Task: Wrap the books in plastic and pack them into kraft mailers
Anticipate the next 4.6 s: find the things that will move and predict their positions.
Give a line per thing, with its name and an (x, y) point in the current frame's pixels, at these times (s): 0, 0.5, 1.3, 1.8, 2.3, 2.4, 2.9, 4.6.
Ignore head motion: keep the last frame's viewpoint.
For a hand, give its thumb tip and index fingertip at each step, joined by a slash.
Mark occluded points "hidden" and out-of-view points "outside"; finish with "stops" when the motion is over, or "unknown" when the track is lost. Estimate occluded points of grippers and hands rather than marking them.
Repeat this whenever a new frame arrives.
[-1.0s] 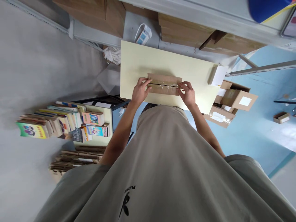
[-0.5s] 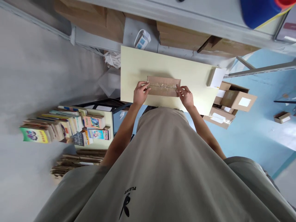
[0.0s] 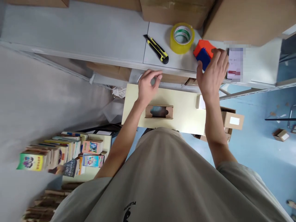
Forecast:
blue and orange tape dispenser: (205, 54) (208, 56) (175, 99) (159, 120) (164, 115) (167, 114) (167, 113) (163, 120)
left hand: (161, 77)/(162, 75) (171, 94)/(172, 92) (154, 119)/(154, 116) (137, 120)/(139, 122) (144, 110)/(145, 114) (146, 109)/(147, 113) (144, 107)/(145, 112) (152, 115)/(156, 114)
right hand: (198, 64)/(204, 58) (202, 70)/(213, 63) unknown

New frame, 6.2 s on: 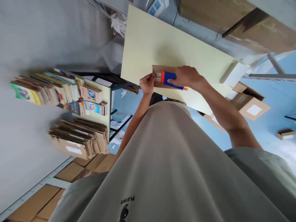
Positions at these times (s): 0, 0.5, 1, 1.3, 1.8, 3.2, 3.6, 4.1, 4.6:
small brown cardboard box: (166, 75) (166, 75) (166, 75) (166, 75) (166, 75) (171, 78) (198, 68) (190, 75) (192, 76)
blue and orange tape dispenser: (174, 80) (211, 83) (200, 83) (198, 86) (240, 50) hidden hidden hidden hidden
right hand: (166, 82)/(175, 77) (212, 86)/(222, 91) (200, 86)/(206, 84) (200, 88)/(202, 89) (239, 63)/(245, 59) unknown

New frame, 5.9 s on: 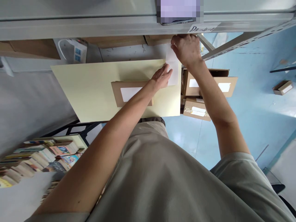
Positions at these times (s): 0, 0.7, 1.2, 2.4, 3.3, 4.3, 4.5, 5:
white adhesive label: (173, 62) (173, 61) (196, 43) (146, 111) (140, 119) (66, 136) (68, 134) (39, 146)
white label backing paper: hidden hidden hidden hidden hidden hidden (72, 129) (13, 117)
left hand: (168, 82)/(172, 70) (172, 83)/(173, 72) (177, 87)/(178, 68) (125, 117)/(129, 117) (125, 136)/(121, 128) (81, 143)/(63, 122) (71, 133)/(55, 117) (13, 107)/(20, 115)
right hand: (165, 47)/(174, 46) (172, 45)/(174, 48) (193, 34)/(195, 47) (167, 106)/(171, 100) (161, 118)/(165, 104) (87, 141)/(84, 139) (85, 135)/(84, 135) (59, 146)/(61, 147)

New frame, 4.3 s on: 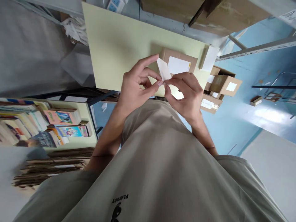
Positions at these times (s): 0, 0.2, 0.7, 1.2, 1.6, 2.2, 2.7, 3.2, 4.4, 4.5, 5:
white adhesive label: (164, 70) (143, 76) (117, 81) (127, 79) (157, 68) (176, 75) (178, 77) (174, 68) stops
white label backing paper: hidden (136, 75) (22, 47) outside hidden hidden hidden hidden hidden hidden hidden
left hand: (164, 85)/(159, 56) (134, 79)/(125, 55) (30, 34)/(32, 48) outside/(14, 0) (152, 73)/(146, 72) (168, 71)/(162, 77) (173, 72)/(165, 77) (167, 62)/(162, 67) stops
right hand: (167, 85)/(163, 83) (154, 84)/(151, 84) (128, 87)/(127, 89) (138, 87)/(138, 89) (153, 83)/(151, 83) (191, 77)/(187, 80) (190, 77)/(187, 82) (185, 68)/(181, 73) (185, 70)/(183, 72) (185, 70)/(183, 72) (185, 63)/(183, 67)

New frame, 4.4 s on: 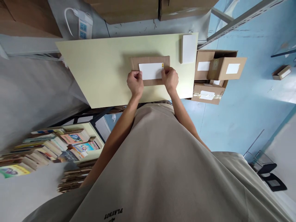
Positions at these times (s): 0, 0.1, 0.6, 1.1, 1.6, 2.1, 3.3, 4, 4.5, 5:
small brown cardboard box: (151, 70) (151, 70) (151, 70) (151, 70) (151, 70) (151, 70) (156, 77) (166, 91) (208, 82) (216, 70)
white adhesive label: (151, 71) (152, 71) (153, 70) (151, 70) (153, 69) (152, 69) (160, 67) (165, 81) (208, 73) (216, 68)
left hand: (141, 68)/(140, 74) (141, 68)/(140, 74) (142, 68)/(140, 73) (141, 69)/(140, 74) (141, 71)/(141, 74) (143, 75)/(141, 74) (140, 92)/(138, 84) (154, 92)/(152, 90) (208, 87)/(207, 79) (223, 69)/(225, 57)
right hand: (164, 70)/(163, 72) (164, 70)/(164, 72) (161, 63)/(161, 67) (151, 70)/(152, 71) (146, 73)/(148, 73) (139, 63)/(148, 68) unknown

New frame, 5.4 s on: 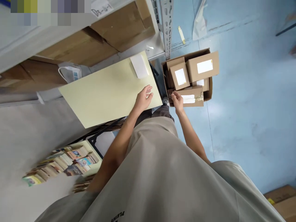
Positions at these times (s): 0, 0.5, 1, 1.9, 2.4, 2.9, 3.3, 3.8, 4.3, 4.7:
yellow and green children's book: (32, 181) (32, 181) (32, 181) (32, 181) (30, 183) (19, 182) (30, 189) (40, 188) (41, 167) (35, 137)
left hand: (153, 93)/(152, 86) (110, 121)/(111, 112) (61, 182)/(70, 173) (37, 203)/(46, 197) (33, 196)/(44, 189) (27, 196)/(40, 187) (31, 195)/(43, 185) (41, 193)/(58, 176) (49, 170)/(62, 158) (40, 143)/(59, 130)
right hand: (171, 90)/(171, 90) (119, 109)/(125, 103) (54, 176)/(66, 163) (19, 196)/(33, 183) (27, 182)/(42, 169) (14, 183)/(33, 168) (21, 189)/(36, 175) (31, 190)/(40, 172) (35, 169)/(50, 153) (30, 135)/(47, 122)

